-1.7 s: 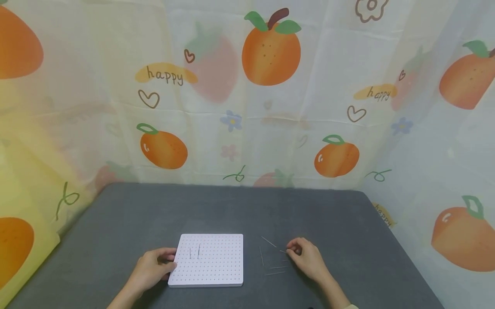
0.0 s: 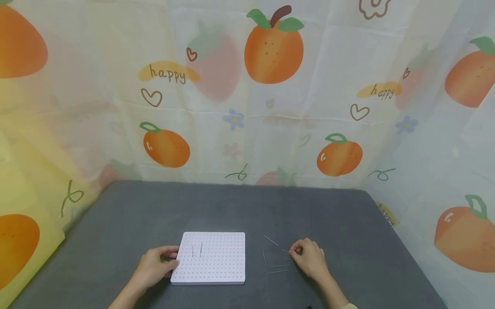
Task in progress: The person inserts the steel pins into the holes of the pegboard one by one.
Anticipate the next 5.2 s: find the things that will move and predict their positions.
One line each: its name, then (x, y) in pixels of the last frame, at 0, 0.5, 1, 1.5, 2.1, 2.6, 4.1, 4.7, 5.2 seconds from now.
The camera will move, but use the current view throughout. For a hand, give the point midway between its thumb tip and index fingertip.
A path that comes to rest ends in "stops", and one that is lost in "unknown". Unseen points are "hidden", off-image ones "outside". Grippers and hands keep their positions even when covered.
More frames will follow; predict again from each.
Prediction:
thin steel pin: (288, 251) (289, 250) (288, 246) (277, 239) (258, 239) (240, 242) (208, 244) stops
right hand: (286, 252) (286, 251) (284, 243) (273, 238) (255, 235) (237, 236) (207, 240) (203, 241) (203, 242)

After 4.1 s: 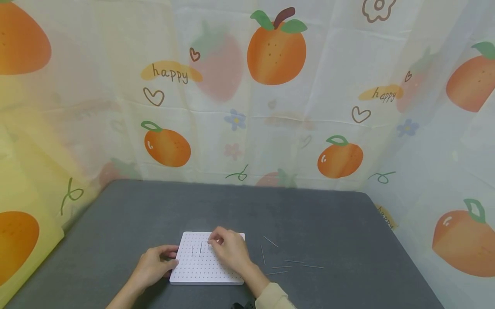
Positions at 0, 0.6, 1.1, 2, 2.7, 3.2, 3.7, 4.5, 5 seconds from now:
right hand: (207, 240) (202, 241) (203, 242) (208, 240) (235, 232) (254, 231) (265, 236) (265, 239) (264, 240)

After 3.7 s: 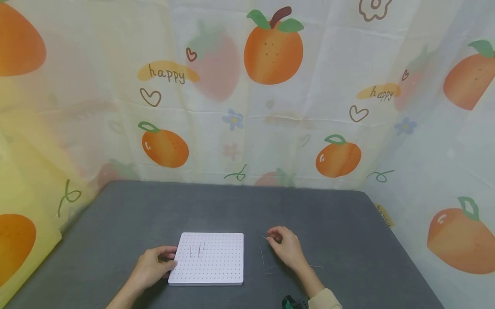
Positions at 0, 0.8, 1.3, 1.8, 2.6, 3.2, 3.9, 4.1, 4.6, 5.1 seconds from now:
thin steel pin: (266, 239) (266, 239) (266, 239) (265, 241) (265, 237) (257, 236) (237, 241) (231, 243) (218, 249) (208, 253)
right hand: (263, 236) (263, 239) (263, 240) (263, 240) (263, 234) (255, 233) (235, 237) (230, 239) (217, 245) (206, 248)

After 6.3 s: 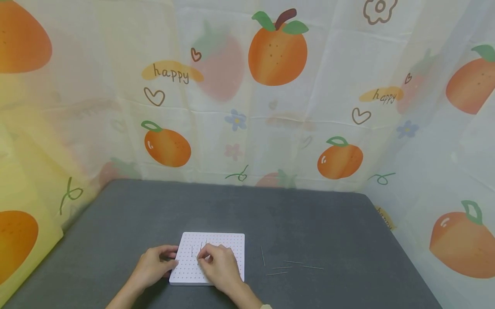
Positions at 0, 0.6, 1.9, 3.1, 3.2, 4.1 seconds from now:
right hand: (196, 258) (196, 258) (229, 253) (278, 249) (281, 249) (288, 257)

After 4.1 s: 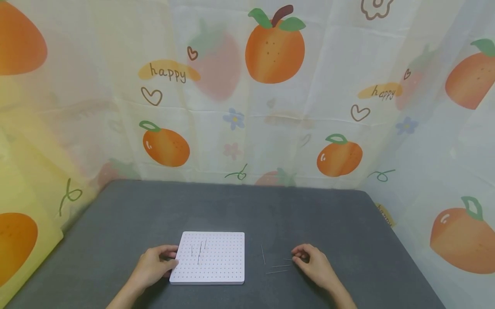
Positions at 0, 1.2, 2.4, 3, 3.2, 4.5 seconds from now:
thin steel pin: (292, 260) (290, 260) (282, 248) (270, 245) (264, 245) (223, 252)
right hand: (288, 255) (286, 259) (278, 246) (265, 243) (260, 243) (221, 246)

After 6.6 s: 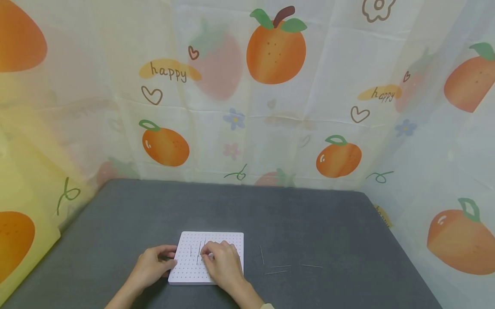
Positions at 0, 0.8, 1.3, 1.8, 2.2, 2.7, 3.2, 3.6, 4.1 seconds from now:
right hand: (199, 254) (206, 254) (225, 251) (253, 247) (274, 244) (303, 242) (306, 254) (306, 259) (306, 263)

